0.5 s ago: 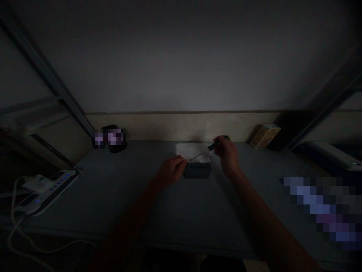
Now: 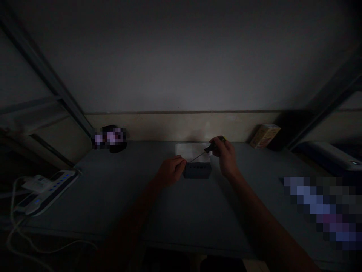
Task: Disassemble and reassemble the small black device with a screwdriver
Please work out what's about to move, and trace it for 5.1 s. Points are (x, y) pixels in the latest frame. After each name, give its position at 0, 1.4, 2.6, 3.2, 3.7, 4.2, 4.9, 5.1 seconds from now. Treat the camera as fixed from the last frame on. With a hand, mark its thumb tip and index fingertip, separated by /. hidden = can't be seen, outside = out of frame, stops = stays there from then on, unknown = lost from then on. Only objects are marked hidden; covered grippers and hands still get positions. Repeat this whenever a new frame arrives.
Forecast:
black and yellow screwdriver: (210, 148) (198, 145) (202, 147) (201, 145) (200, 148) (202, 144) (206, 144) (209, 143)
left hand: (186, 162)/(185, 170) (188, 163)/(186, 171) (188, 162)/(187, 170) (188, 162)/(187, 170) (188, 162)/(187, 170) (187, 163)/(188, 170) (187, 164)/(191, 169) (187, 163)/(192, 166)
right hand: (214, 138)/(211, 143) (199, 147)/(202, 129) (200, 143)/(210, 132) (201, 144)/(208, 127) (204, 148)/(203, 135) (208, 139)/(208, 127) (210, 141)/(212, 131) (214, 139)/(215, 134)

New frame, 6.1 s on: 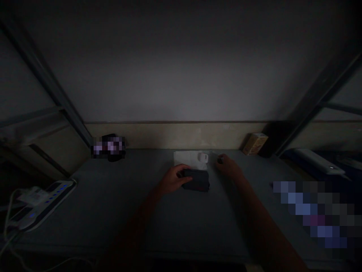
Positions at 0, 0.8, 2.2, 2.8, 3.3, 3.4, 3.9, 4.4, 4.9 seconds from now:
black and yellow screwdriver: (221, 159) (219, 161) (217, 170) (219, 170) (220, 171) (220, 172) (227, 187) (232, 204) (231, 205)
left hand: (192, 179)/(192, 171) (191, 176)/(194, 171) (182, 190)/(185, 193) (180, 169)/(182, 172) (183, 165)/(185, 164) (183, 165)/(186, 163) (184, 165)/(188, 164) (203, 185)/(209, 180) (202, 185)/(208, 181)
right hand: (216, 162)/(219, 158) (215, 162)/(218, 162) (218, 161)/(216, 164) (220, 161)/(219, 166) (220, 163)/(219, 168) (220, 162)/(220, 169) (230, 178)/(234, 186) (239, 207)/(230, 203) (237, 209)/(228, 202)

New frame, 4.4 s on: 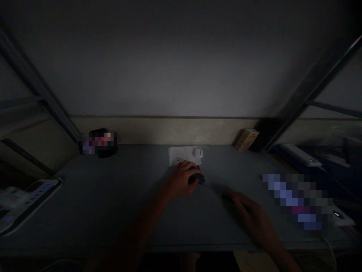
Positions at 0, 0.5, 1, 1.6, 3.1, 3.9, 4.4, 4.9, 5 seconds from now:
black and yellow screwdriver: (226, 196) (225, 197) (225, 196) (225, 196) (227, 195) (209, 149) (211, 152) (216, 154) (215, 154)
left hand: (198, 179)/(204, 175) (197, 179)/(203, 176) (197, 179)/(203, 175) (197, 179)/(202, 175) (202, 182)/(205, 182) (177, 154)/(178, 155) (177, 156)/(181, 155) (195, 182)/(196, 169) (197, 189)/(200, 171)
right hand: (232, 199)/(224, 195) (230, 201)/(221, 195) (230, 200)/(222, 194) (231, 200)/(223, 195) (234, 197)/(226, 194) (213, 145)/(212, 151) (214, 145)/(209, 149) (217, 143)/(213, 150) (217, 143)/(214, 150)

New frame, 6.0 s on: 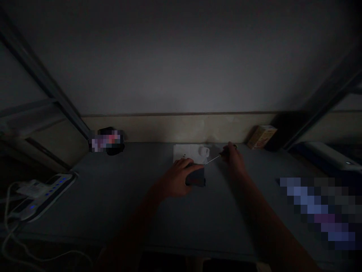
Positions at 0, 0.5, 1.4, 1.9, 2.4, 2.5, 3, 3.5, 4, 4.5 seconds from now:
black and yellow screwdriver: (225, 153) (230, 151) (231, 152) (232, 152) (225, 151) (220, 149) (214, 146) (217, 148) stops
small black device: (194, 176) (200, 175) stops
left hand: (191, 185)/(205, 168) (198, 179)/(210, 171) (205, 174)/(208, 167) stops
right hand: (228, 140)/(223, 148) (237, 138)/(230, 145) (238, 136)/(233, 148) (238, 137)/(235, 147) (224, 138)/(222, 135) (215, 137)/(214, 129) (217, 139)/(217, 129) (224, 138)/(224, 132) (230, 136)/(223, 131) (229, 136)/(228, 125)

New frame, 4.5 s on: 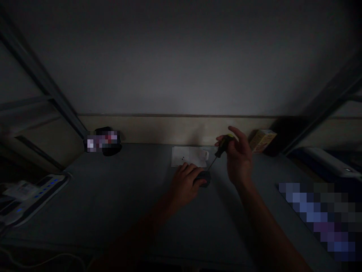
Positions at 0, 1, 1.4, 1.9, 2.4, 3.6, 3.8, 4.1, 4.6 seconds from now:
black and yellow screwdriver: (220, 150) (221, 149) (222, 152) (219, 151) (221, 150) (226, 147) (222, 148) (211, 150) (207, 153)
right hand: (230, 140)/(229, 129) (223, 142)/(227, 131) (223, 142)/(227, 136) (218, 144)/(223, 133) (219, 144)/(228, 134) (225, 140)/(236, 134) (222, 140)/(232, 135) (213, 143)/(224, 139) (207, 145)/(217, 140)

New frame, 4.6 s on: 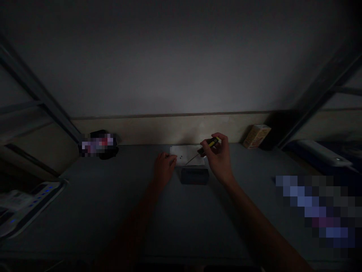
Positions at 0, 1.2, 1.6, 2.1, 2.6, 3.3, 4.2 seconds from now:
left hand: (176, 159)/(177, 157) (186, 163)/(188, 170) stops
right hand: (203, 143)/(213, 137) (202, 144)/(212, 137) (202, 144)/(212, 138) (201, 145)/(211, 138) (202, 144)/(211, 138) (196, 150)/(199, 133) (200, 149)/(203, 136)

